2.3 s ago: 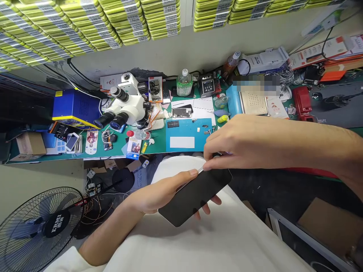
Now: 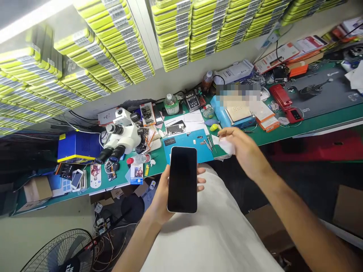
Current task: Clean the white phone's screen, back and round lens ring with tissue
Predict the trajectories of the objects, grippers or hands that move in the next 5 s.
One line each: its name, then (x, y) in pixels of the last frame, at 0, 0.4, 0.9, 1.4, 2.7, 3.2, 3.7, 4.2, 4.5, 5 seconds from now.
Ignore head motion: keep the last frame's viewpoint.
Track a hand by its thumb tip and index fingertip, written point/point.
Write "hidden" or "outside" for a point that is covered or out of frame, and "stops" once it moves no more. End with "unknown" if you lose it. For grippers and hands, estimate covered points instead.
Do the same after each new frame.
white phone with black screen: (183, 180) (182, 166) (184, 161) (181, 159) (176, 161) (178, 160) (179, 160) (178, 158) (178, 158) (187, 158)
white tissue: (227, 145) (184, 151) (181, 159) (178, 175) (195, 160) (176, 157) (171, 155) (175, 156) (180, 158) (185, 154)
left hand: (171, 163)/(196, 163) (173, 155)/(187, 152) (176, 155)/(193, 155) (171, 147)/(189, 148) (170, 153)/(179, 152) (171, 153)/(180, 152) (172, 153)/(180, 151) (173, 152)/(180, 151) (179, 155)/(183, 153) (185, 152)/(190, 150)
right hand: (230, 128)/(220, 134) (190, 170)/(183, 153) (179, 174)/(175, 155) (191, 198)/(177, 183) (190, 153)/(189, 152) (173, 159)/(173, 150) (172, 149)/(173, 140) (177, 157)/(179, 152) (202, 142)/(205, 139) (216, 126)/(219, 122)

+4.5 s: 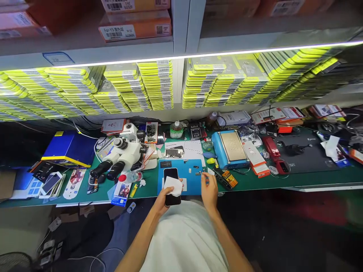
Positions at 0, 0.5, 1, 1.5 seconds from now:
white phone with black screen: (172, 187) (181, 190) (209, 195) (214, 192)
white tissue: (173, 187) (180, 184) (208, 189) (213, 186)
small yellow bottle: (212, 161) (215, 162) (230, 200) (235, 192)
left hand: (173, 184)/(177, 181) (181, 183)/(186, 180) (199, 185)/(212, 184) (206, 181)/(216, 180)
right hand: (198, 176)/(201, 173) (213, 161)/(216, 158) (235, 205)/(227, 193) (238, 198)/(231, 189)

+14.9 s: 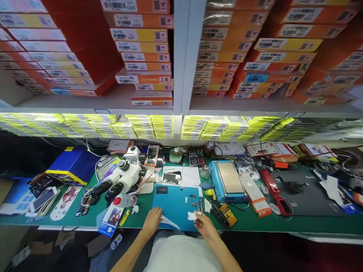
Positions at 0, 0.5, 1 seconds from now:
white tissue: (193, 216) (175, 217) (196, 183)
white rectangular sheet: (168, 222) (145, 227) hidden
left hand: (164, 218)/(162, 213) (142, 227)/(140, 227) unknown
right hand: (195, 209)/(194, 210) (178, 207)/(177, 209) (199, 176)/(198, 177)

